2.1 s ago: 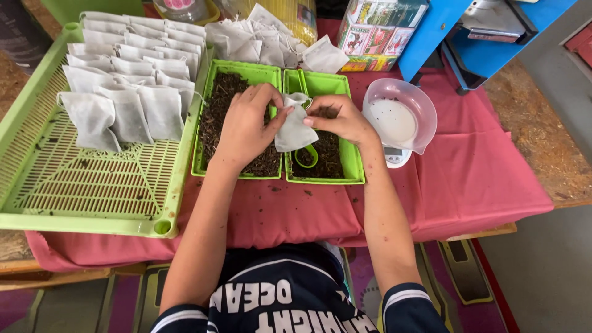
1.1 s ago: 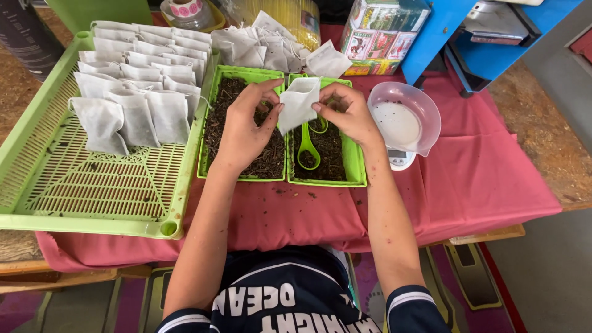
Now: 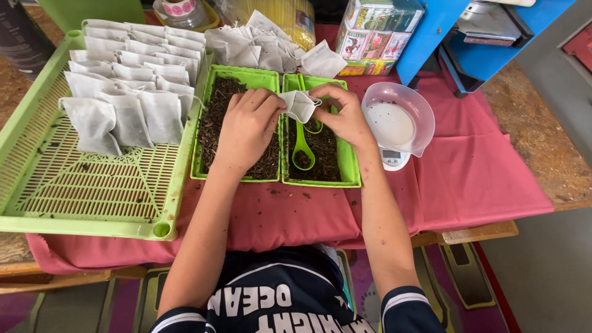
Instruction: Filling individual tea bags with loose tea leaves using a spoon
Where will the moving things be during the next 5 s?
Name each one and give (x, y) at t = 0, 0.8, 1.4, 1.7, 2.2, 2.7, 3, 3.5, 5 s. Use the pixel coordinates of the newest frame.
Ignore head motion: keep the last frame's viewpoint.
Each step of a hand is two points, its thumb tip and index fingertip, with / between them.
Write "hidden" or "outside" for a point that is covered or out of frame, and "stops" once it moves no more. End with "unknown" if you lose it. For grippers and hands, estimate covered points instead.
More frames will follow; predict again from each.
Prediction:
white drawstring tea bag: (298, 106) (295, 106) (304, 109) (307, 117) (309, 123) (294, 104) (258, 94) (250, 100) (237, 92)
green plastic spoon: (302, 145) (302, 145) (302, 145) (302, 145) (302, 145) (302, 145) (302, 145) (308, 142) (271, 108)
left hand: (279, 108)/(282, 109) (276, 117)/(279, 117) (301, 121)/(298, 107) (301, 124)/(296, 120) (301, 122)/(302, 119) (279, 102)/(281, 100) (245, 90)/(251, 81) (236, 97)/(239, 90) (221, 90)/(225, 81)
right hand: (310, 110)/(309, 99) (302, 114)/(289, 94) (313, 112)/(298, 70) (311, 120)/(301, 76) (315, 125)/(302, 81) (313, 97)/(302, 78) (297, 124)/(296, 109) (307, 119)/(298, 114) (275, 113)/(262, 104)

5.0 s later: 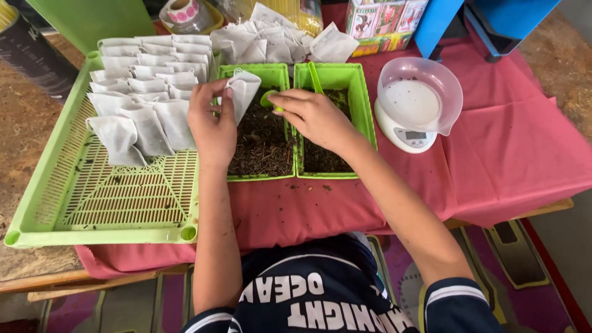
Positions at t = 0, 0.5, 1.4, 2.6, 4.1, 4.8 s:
white drawstring tea bag: (241, 93) (249, 95) (277, 118) (284, 117) stops
green plastic spoon: (276, 105) (279, 102) (317, 95) (312, 95) (310, 100) (305, 103)
left hand: (225, 92)/(229, 83) (231, 94)/(240, 84) (268, 114)/(272, 109) (298, 123)/(287, 94) (292, 123)/(274, 74) (287, 122)/(277, 76)
right hand: (282, 109)/(267, 101) (280, 87)/(278, 95) (338, 66)/(332, 71) (324, 82)/(319, 83) (310, 107)/(303, 98) (307, 109)/(302, 100)

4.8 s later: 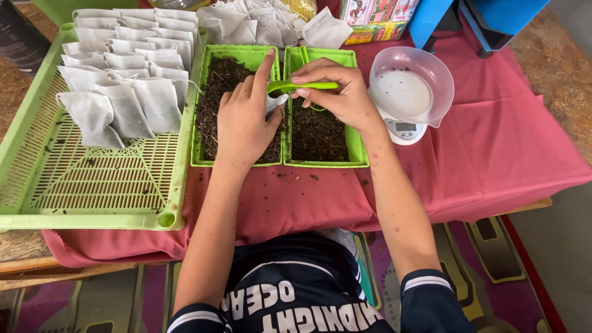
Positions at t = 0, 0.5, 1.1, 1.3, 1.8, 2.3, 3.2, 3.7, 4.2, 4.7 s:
white drawstring tea bag: (275, 104) (259, 101) (242, 95) (244, 96) (254, 85) (247, 93) (200, 86) (211, 86) (241, 95) (273, 89)
green plastic spoon: (298, 86) (300, 67) (286, 48) (277, 56) (274, 64) (268, 58) (255, 64) (251, 81) (275, 67) (329, 72)
left hand: (278, 107)/(269, 56) (272, 101)/(245, 52) (251, 89)/(228, 45) (254, 85)/(229, 45) (251, 97)/(232, 37) (248, 84)/(239, 68) (193, 77)/(186, 78) (211, 79)/(202, 76) (242, 102)/(235, 70) (269, 99)/(266, 89)
right hand: (299, 92)/(294, 82) (311, 68)/(306, 56) (299, 48)/(294, 35) (288, 59)/(282, 45) (280, 65)/(272, 57) (280, 59)/(271, 49) (257, 58)/(252, 57) (242, 70)/(259, 82) (275, 50)/(287, 66) (334, 49)/(354, 65)

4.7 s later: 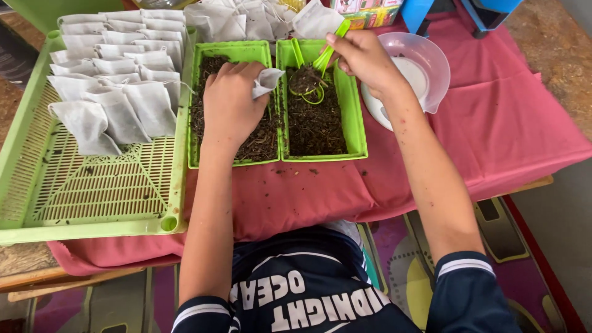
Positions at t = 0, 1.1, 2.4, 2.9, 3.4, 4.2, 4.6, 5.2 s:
white drawstring tea bag: (266, 83) (260, 95) (242, 87) (241, 88) (224, 80) (216, 78) (221, 71) (225, 81)
green plastic spoon: (322, 62) (284, 67) hidden hidden (262, 26) (246, 80) (257, 73) (273, 54)
left hand: (263, 94)/(259, 83) (268, 102)/(256, 78) (246, 95)/(235, 59) (244, 94)/(235, 60) (213, 76)/(212, 70) (211, 68)/(208, 63) (230, 74)/(212, 56) (219, 81)/(211, 55)
right hand: (326, 37)/(347, 52) (276, 53)/(292, 72) unknown

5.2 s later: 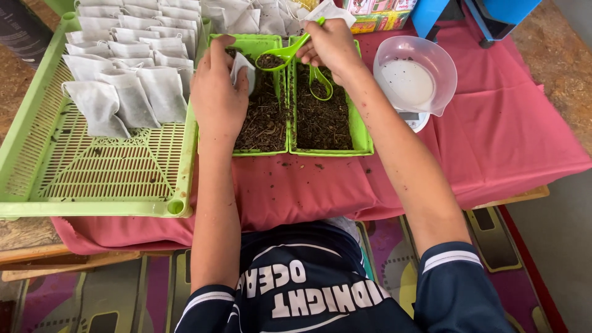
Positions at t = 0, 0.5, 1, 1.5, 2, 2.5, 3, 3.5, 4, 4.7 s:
white drawstring tea bag: (243, 73) (254, 85) (251, 83) (262, 89) (266, 92) (265, 93) (262, 86) (264, 84) (265, 87) (265, 81)
green plastic spoon: (290, 51) (298, 51) (307, 63) (310, 70) (305, 83) (295, 81) (286, 76) (284, 67) (280, 75) (261, 65)
left hand: (237, 73)/(232, 46) (243, 84)/(245, 65) (237, 85)/(239, 85) (253, 75)/(255, 77) (261, 78)/(266, 75) (252, 82)/(265, 68) (265, 97)/(264, 69) (266, 98)/(267, 73) (271, 101)/(272, 75) (260, 81)/(257, 62)
right hand: (306, 28)/(301, 32) (318, 28)/(313, 37) (324, 39)/(314, 51) (331, 42)/(316, 59) (318, 56)/(308, 72) (302, 79)/(298, 77) (299, 87)/(289, 86) (303, 82)/(292, 58) (300, 90)/(291, 48) (303, 87)/(292, 45)

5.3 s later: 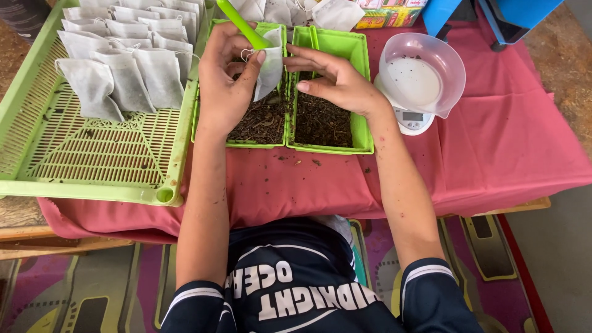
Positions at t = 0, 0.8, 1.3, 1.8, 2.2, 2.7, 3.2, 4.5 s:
white drawstring tea bag: (268, 65) (304, 73) (311, 85) (311, 88) (313, 89) (320, 62) (312, 62) (298, 50)
green plastic spoon: (250, 32) (284, 52) (296, 62) (294, 63) (294, 65) (260, 52) (250, 43) (250, 43)
left hand: (263, 51)/(253, 33) (292, 66)/(275, 51) (296, 69)/(287, 77) (289, 60)/(277, 71) (289, 64)/(281, 59) (273, 56)/(261, 38) (305, 80)/(284, 48) (289, 76)/(281, 60)
right hand: (299, 88)/(288, 49) (301, 87)/(291, 71) (299, 82)/(297, 89) (301, 85)/(297, 96) (302, 85)/(300, 95) (315, 54)/(304, 56) (323, 48)/(313, 42) (308, 77)/(302, 56)

